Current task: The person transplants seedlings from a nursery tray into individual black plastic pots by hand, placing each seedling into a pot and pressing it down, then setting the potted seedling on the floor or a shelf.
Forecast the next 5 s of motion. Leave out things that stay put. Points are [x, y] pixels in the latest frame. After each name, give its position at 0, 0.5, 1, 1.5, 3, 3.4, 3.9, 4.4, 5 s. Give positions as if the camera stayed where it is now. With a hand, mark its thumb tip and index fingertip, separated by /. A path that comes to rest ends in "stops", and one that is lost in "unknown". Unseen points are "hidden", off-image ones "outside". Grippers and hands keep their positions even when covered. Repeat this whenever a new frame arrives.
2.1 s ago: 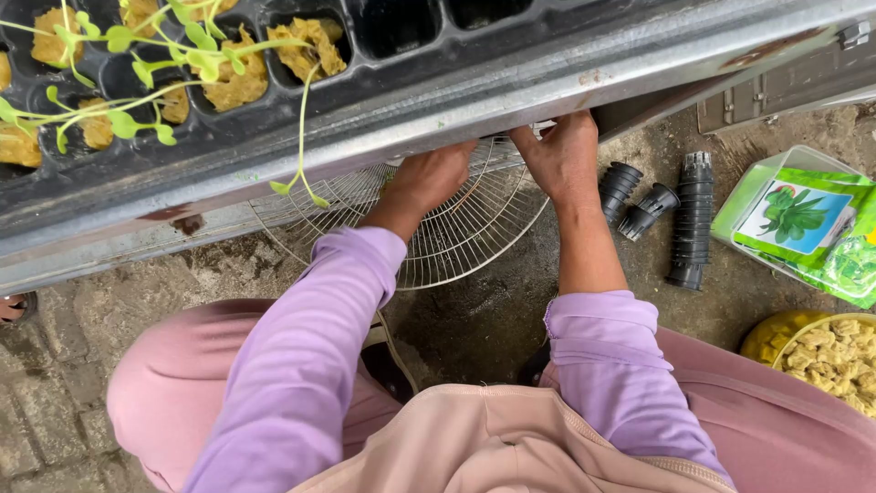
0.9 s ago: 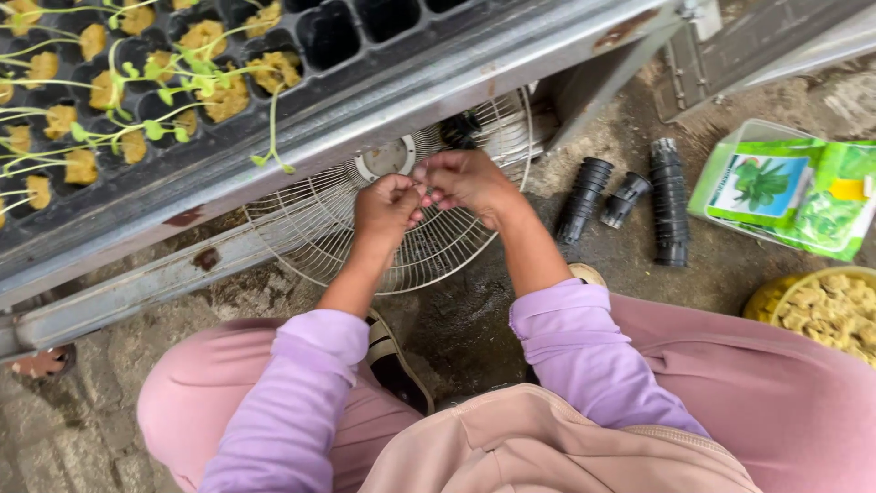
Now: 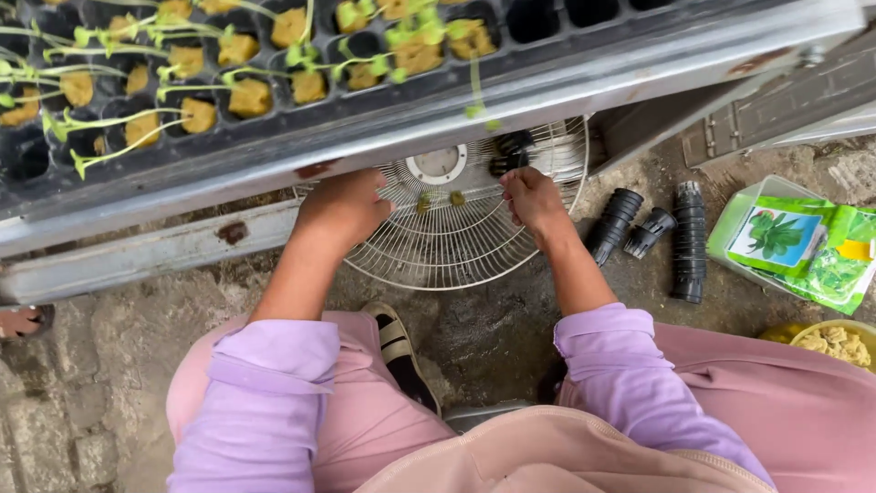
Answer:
black plastic net pot: [641, 241] [641, 241] [641, 241] hidden [676, 287] [578, 238] [502, 238] [460, 244] [462, 245]
seedling in yellow rockwool cube: [423, 204] [445, 196] [476, 186] [515, 173] hidden [799, 166] [550, 182] [472, 198] [465, 204]
left hand: [392, 211]/[380, 193] [400, 189]/[399, 167] [398, 186]/[403, 168] [439, 210]/[442, 210] [681, 291]/[661, 253] [582, 206]/[603, 214] [505, 190]/[530, 197] [469, 205]/[480, 196] [468, 211]/[476, 202]
right hand: [510, 183]/[502, 185] [466, 215]/[484, 189] [479, 172]/[483, 170] [533, 167]/[522, 158] unknown

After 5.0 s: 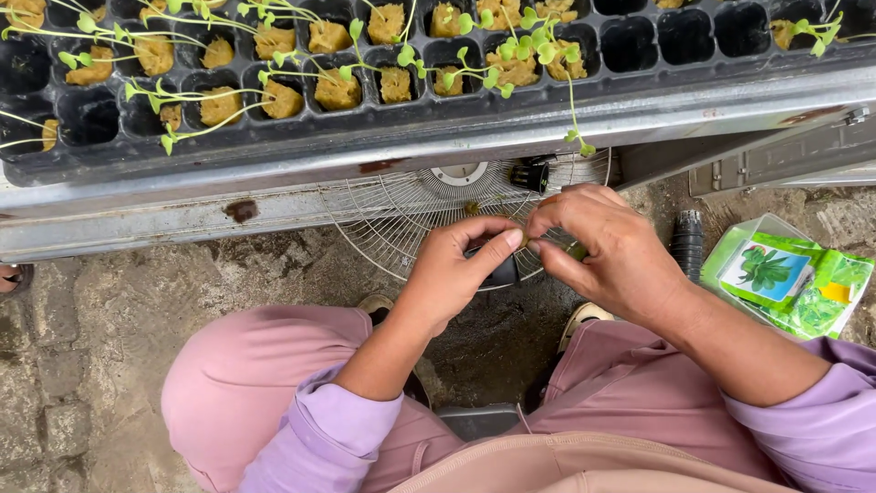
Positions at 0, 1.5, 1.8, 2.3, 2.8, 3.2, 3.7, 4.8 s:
black plastic net pot: [498, 270] [521, 211] [527, 216] [527, 216] [534, 223] [531, 235] [516, 232] [520, 234]
seedling in yellow rockwool cube: [524, 238] [513, 207] [526, 212] [527, 228] [526, 233] [522, 243] [514, 245] [523, 233]
left hand: [516, 240]/[519, 229] [475, 211]/[490, 209] [481, 212]/[497, 207] [488, 217]/[502, 203] [484, 212]/[499, 211] [487, 216]/[502, 217] [478, 208]/[501, 206] [481, 205]/[496, 212]
right hand: [538, 251]/[536, 227] [574, 236]/[544, 200] [559, 248]/[537, 205] [554, 239]/[540, 219] [545, 246]/[523, 217] [549, 254]/[531, 215] [547, 263]/[528, 225] [539, 284]/[552, 223]

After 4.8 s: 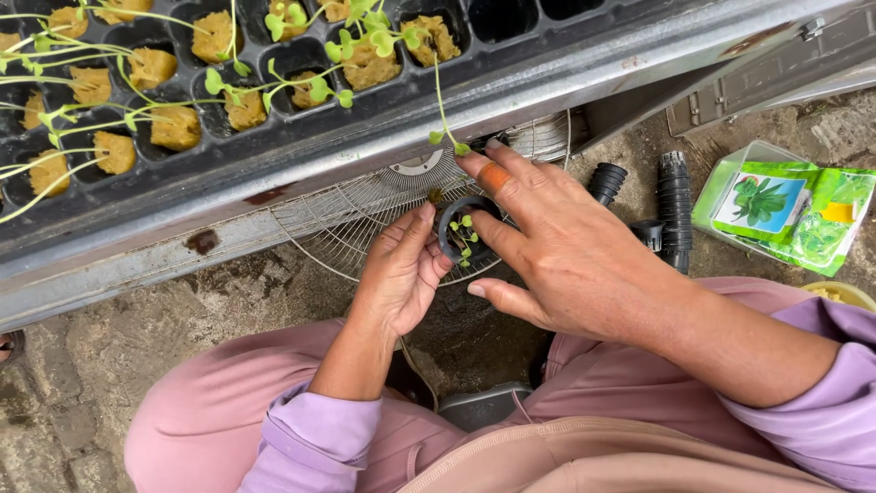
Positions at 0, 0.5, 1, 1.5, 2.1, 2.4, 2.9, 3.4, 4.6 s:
black plastic net pot: [469, 231] [472, 235] [384, 177] hidden hidden hidden hidden hidden hidden
black plastic net pot: [646, 236] [646, 236] [646, 236] [646, 236] [646, 236] [646, 236] [662, 291] [404, 244] [401, 205]
left hand: [422, 208]/[441, 212] [429, 210]/[440, 216] [368, 174]/[377, 164] [338, 167]/[334, 163] [660, 271]/[664, 257] [681, 279]/[686, 271] [682, 301]/[670, 287] [421, 255]/[385, 241] [359, 182]/[361, 175]
right hand: [478, 290]/[483, 223] [471, 293]/[484, 227] [571, 334]/[530, 263] [639, 423]/[603, 354] [645, 442]/[636, 388] [668, 409]/[668, 389] [713, 419]/[699, 357] [563, 276]/[539, 258] [454, 205]/[437, 194]

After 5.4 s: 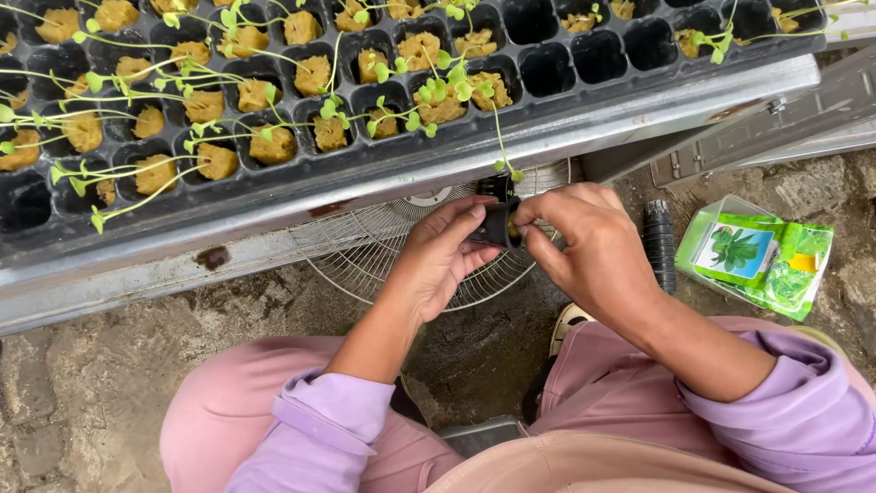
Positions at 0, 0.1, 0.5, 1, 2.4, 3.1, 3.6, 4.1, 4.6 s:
black plastic net pot: [495, 225] [497, 226] [491, 226] [494, 223] [492, 241] [496, 240] [445, 217] hidden hidden
seedling in yellow rockwool cube: [516, 230] [510, 229] [491, 223] [495, 230] [476, 261] [479, 261] [445, 229] hidden hidden
left hand: [477, 211]/[487, 205] [480, 216]/[492, 203] [456, 205]/[473, 204] [457, 203]/[468, 201] [458, 207]/[464, 216] [457, 206]/[465, 212] [422, 213]/[434, 209] [339, 185]/[339, 185] [383, 188]/[373, 182]
right hand: [531, 235]/[525, 220] [525, 243]/[514, 221] [541, 238]/[517, 210] [504, 254]/[501, 205] [499, 267]/[500, 225] [519, 268]/[508, 229] [570, 277]/[524, 227] [578, 330]/[543, 290] [606, 395]/[583, 338]

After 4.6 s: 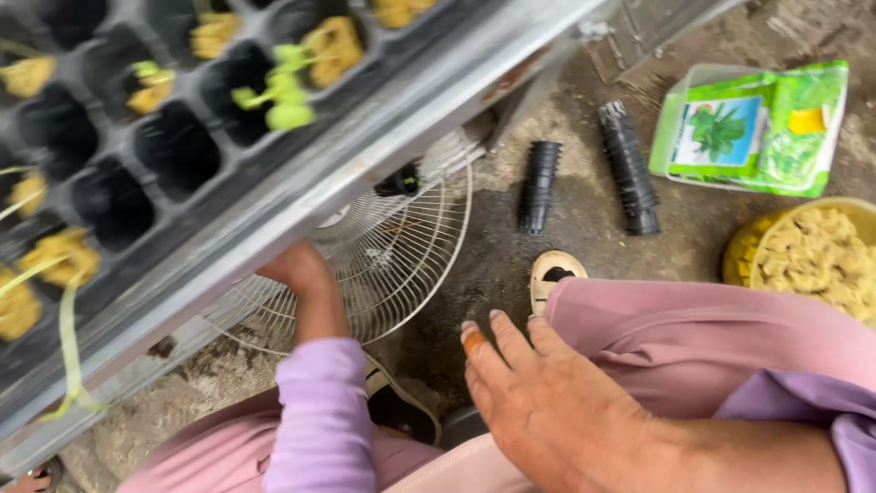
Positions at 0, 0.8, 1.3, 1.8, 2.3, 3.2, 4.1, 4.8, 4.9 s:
black plastic net pot: hidden [538, 218] [532, 225] [431, 306] [230, 322] hidden [293, 282] stops
left hand: [273, 224]/[262, 220] [553, 218]/[516, 203] [555, 230]/[501, 200] [443, 328]/[435, 276] [260, 330]/[223, 282] [312, 273]/[299, 266] [280, 330]/[281, 305] outside unknown
right hand: [509, 423]/[477, 358] [533, 423]/[535, 376] [524, 434]/[507, 369] [475, 391]/[453, 359] [384, 271]/[379, 257] [352, 260]/[354, 256] [303, 398]/[268, 348] outside outside

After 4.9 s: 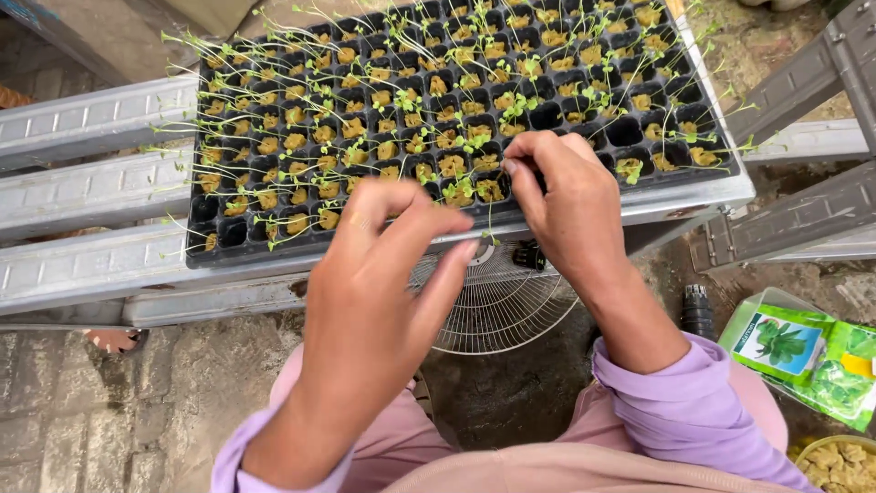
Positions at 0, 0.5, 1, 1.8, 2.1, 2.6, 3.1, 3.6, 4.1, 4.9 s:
long-stemmed seedling in yellow rockwool cube: [489, 190] hidden hidden [437, 346] [427, 256] [439, 252] [451, 247] [464, 242] [478, 243] hidden
left hand: [459, 246]/[448, 218] [504, 170]/[505, 159] [494, 166]/[490, 158] [428, 339]/[427, 321] [435, 273]/[429, 256] [448, 248]/[444, 233] [453, 246]/[450, 239] [453, 233]/[457, 247] [466, 243]/[456, 237] [460, 234]/[450, 223]
right hand: [511, 159]/[518, 149] [531, 156]/[536, 143] [571, 145]/[575, 136] [492, 308]/[475, 294] [496, 249]/[490, 243] [477, 246]/[475, 244] [475, 243]/[471, 241] [478, 243]/[478, 230] [479, 234]/[478, 225] [472, 227]/[469, 219]

